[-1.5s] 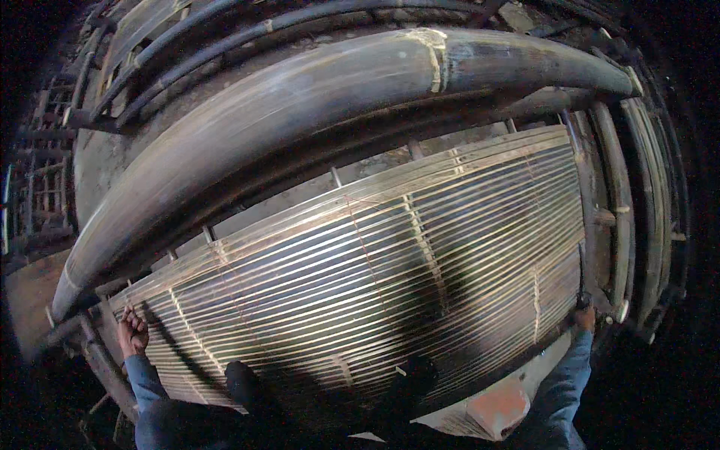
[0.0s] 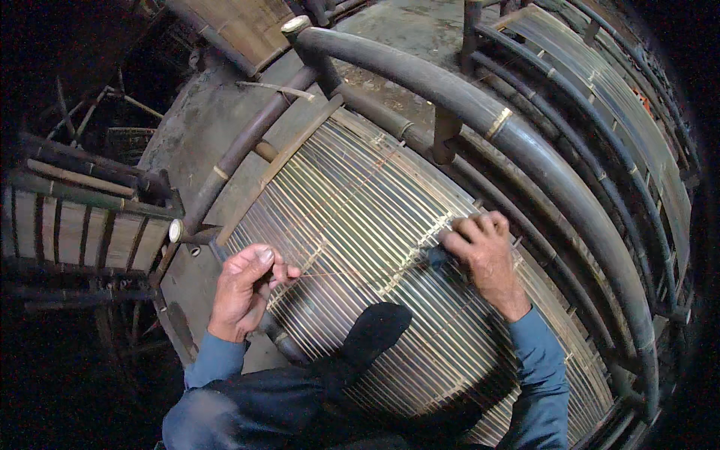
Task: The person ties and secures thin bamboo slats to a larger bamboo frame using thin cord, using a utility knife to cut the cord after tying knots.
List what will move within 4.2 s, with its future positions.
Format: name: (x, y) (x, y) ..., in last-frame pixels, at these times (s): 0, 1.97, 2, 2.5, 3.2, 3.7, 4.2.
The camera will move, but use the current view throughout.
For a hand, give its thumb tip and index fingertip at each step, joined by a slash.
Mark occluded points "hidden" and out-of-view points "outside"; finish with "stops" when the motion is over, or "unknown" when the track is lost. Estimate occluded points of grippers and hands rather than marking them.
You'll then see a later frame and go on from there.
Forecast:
curved knife with dark handle: (434, 258) (548, 314) (549, 315) (551, 325) stops
thin reddish cord: (315, 276) (383, 320) (383, 320) (379, 285) (391, 173) (388, 175) (391, 152)
left hand: (268, 250)/(277, 263) (366, 278)/(359, 301) (367, 279)/(359, 301) (369, 277)/(375, 289) (393, 173)/(394, 177) (390, 172)/(392, 176) (385, 151)/(387, 146)
right hand: (461, 248)/(450, 236) (546, 342)/(567, 327) (545, 337)/(569, 320) (425, 245)/(423, 246) (397, 206)/(405, 197) (392, 173)/(393, 169) (399, 150)/(402, 152)

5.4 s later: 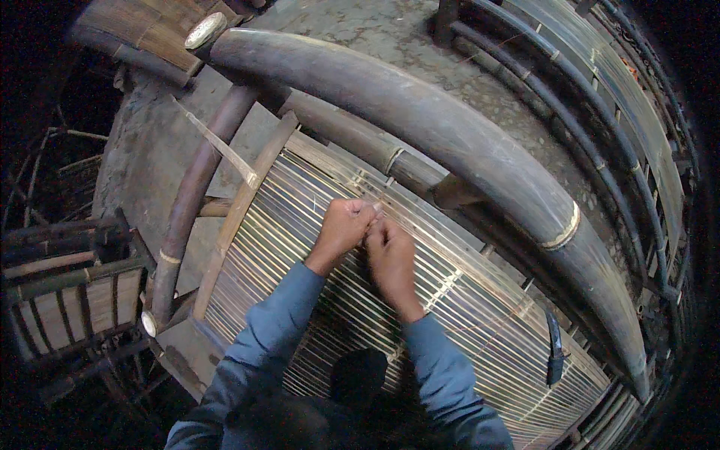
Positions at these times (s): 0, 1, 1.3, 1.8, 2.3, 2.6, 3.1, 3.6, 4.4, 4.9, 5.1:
thin reddish cord: (376, 215) (368, 213) (374, 201) (375, 262) (305, 310) (388, 271) (398, 235) (383, 196) (371, 210) (376, 215) (376, 216)
left hand: (374, 211)/(372, 221) (363, 216)/(365, 225) (364, 198)/(366, 212) (374, 234)/(383, 243) (289, 315)/(292, 306) outside (323, 340)/(342, 310) (382, 195)/(370, 170) (364, 198)/(371, 180) (378, 208)/(375, 180) (379, 207)/(376, 180)
right hand: (375, 222)/(379, 222) (394, 236)/(404, 215) (379, 199)/(386, 197) (375, 290)/(376, 287) (328, 310)/(321, 293) (452, 226)/(449, 224) (460, 221)/(461, 223) (400, 182)/(407, 186) (385, 183)/(378, 195) (408, 206)/(413, 205) (414, 200)/(417, 196)

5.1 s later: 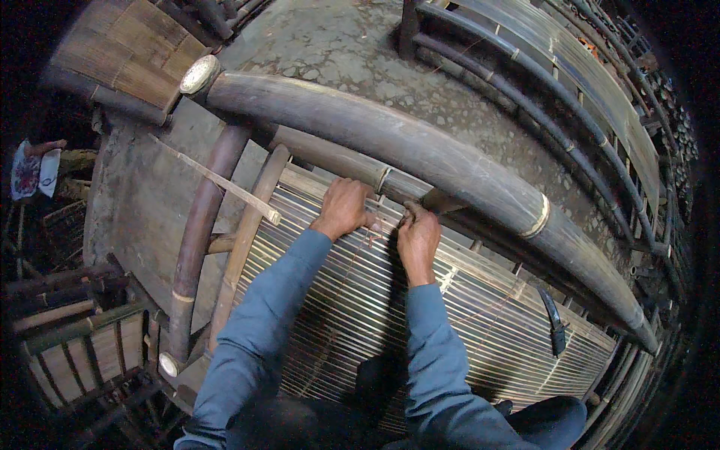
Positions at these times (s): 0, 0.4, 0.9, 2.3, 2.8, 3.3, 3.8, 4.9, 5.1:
curved knife with dark handle: (556, 322) (556, 322) (556, 322) (556, 322) (556, 322) (556, 322) (556, 322) (536, 380) (524, 415)
thin reddish cord: (375, 232) (373, 233) (375, 219) (372, 212) (375, 220) (416, 262) (405, 281) (482, 286) hidden
left hand: (376, 224)/(370, 200) (374, 220)/(371, 198) (371, 211)/(371, 201) (367, 189)/(367, 182) (353, 189)/(348, 171) (411, 259)/(397, 257) (392, 288)/(383, 285) (482, 289)/(478, 283) (477, 285)/(470, 290)
right hand: (407, 213)/(409, 208) (400, 207)/(408, 205) (383, 198)/(391, 201) (394, 213)/(379, 205) (401, 213)/(400, 209) (440, 248)/(432, 254) (430, 270)/(421, 272) (527, 399)/(534, 398) (510, 427)/(513, 431)

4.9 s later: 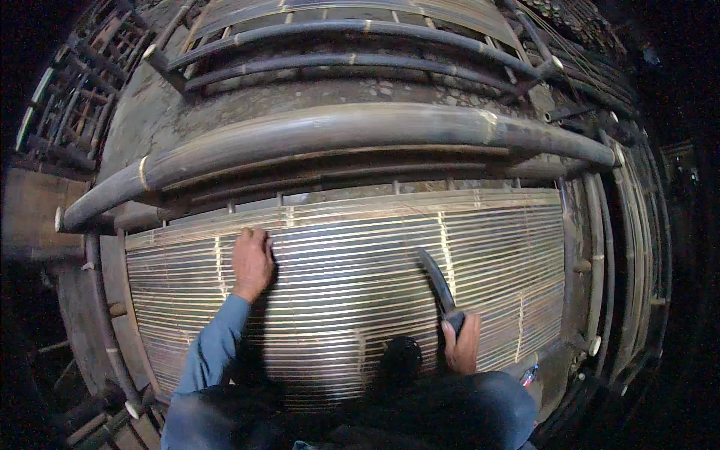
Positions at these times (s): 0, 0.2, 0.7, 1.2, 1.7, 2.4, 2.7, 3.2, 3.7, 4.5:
curved knife with dark handle: (444, 296) (483, 339) (486, 348) (496, 348) hidden hidden hidden hidden hidden hidden
thin reddish cord: hidden hidden (528, 229) (528, 229) (531, 213) (535, 217) (530, 221) (538, 218) (533, 192) (520, 197)
left hand: (270, 239)/(260, 236) (248, 239)/(245, 247) (198, 339)/(196, 343) (233, 316)/(238, 314) (294, 274)/(299, 264) (528, 216)/(526, 211) (517, 221)/(521, 216) (522, 216)/(525, 213) (525, 184)/(521, 185) (508, 199)/(497, 198)
right hand: (446, 325)/(460, 318) (472, 362)/(484, 363) (475, 371)/(487, 372) (529, 305)/(533, 304) (526, 214)/(530, 214) (529, 223)/(524, 223) (524, 227)/(522, 229) (533, 228)/(531, 229) (530, 196)/(529, 193) (521, 188)/(521, 189)

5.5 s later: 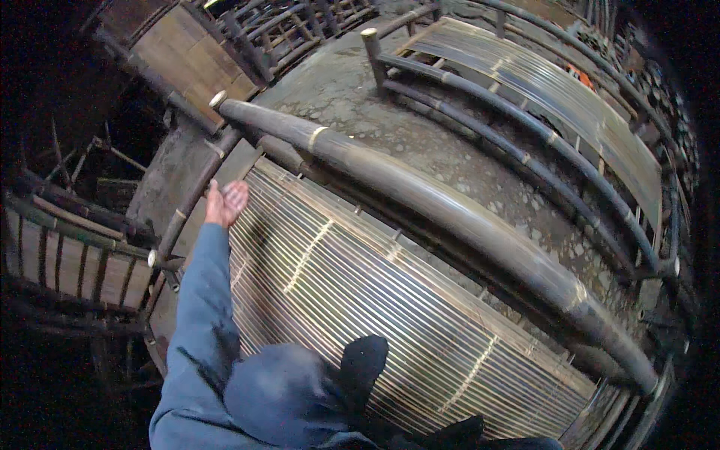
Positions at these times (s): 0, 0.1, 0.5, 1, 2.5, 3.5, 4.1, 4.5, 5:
long thin bamboo slat: (422, 273) (422, 273) (411, 266) (423, 264) (376, 351) (419, 277) (424, 266) (423, 264) (485, 308)
left hand: (208, 180)/(232, 183) (214, 167)/(236, 170) (226, 153)/(231, 155) (433, 282)/(437, 280) (213, 243)/(214, 238) (363, 225)/(366, 232) (355, 219)/(361, 225) (361, 224)/(361, 219) (402, 259)/(407, 240)
right hand: (547, 423)/(546, 425) (548, 416)/(547, 417) (480, 389)/(479, 392) (427, 273)/(427, 249) (592, 428)/(597, 424) (548, 364)/(555, 378) (542, 338)/(550, 356) (520, 327)/(529, 334) (575, 376)/(588, 376)

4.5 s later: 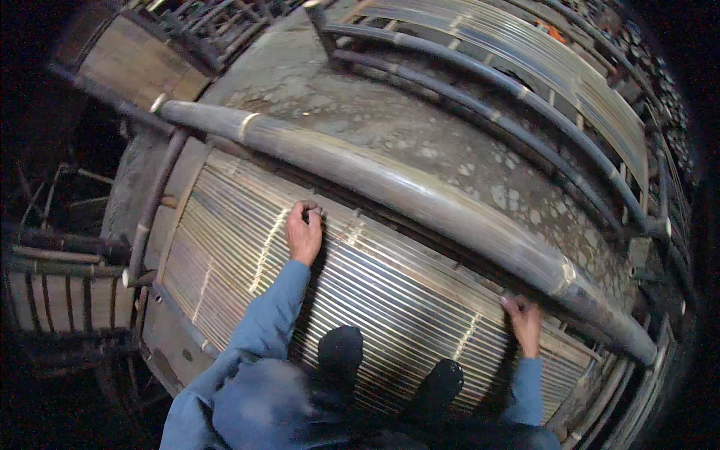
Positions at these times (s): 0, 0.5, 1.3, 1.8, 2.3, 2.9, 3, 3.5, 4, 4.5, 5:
long thin bamboo slat: (394, 242) (483, 285) (475, 292) (470, 294) (472, 289) (474, 288) (472, 288) (416, 251) stops
thin reddish cord: hidden hidden hidden hidden hidden hidden hidden hidden (329, 263) (329, 263) (331, 240)
left hand: (318, 212)/(317, 206) (367, 243)/(369, 221) (357, 237)/(346, 222) (341, 236)/(331, 220) (342, 232)/(334, 217) (363, 236)/(360, 223) (366, 235)/(361, 227) (383, 251)/(375, 230) (390, 305)/(385, 266) (380, 367)/(390, 361) (349, 254)/(335, 238)
right hand: (505, 300)/(516, 306) (570, 344)/(584, 343) (572, 347)/(592, 342) (568, 340)/(582, 332) (573, 342)/(583, 336) (580, 348)/(585, 340) (579, 345)/(582, 341) (574, 343)/(584, 339) (514, 417)/(527, 414) (505, 419)/(517, 416) (511, 413)/(521, 409)

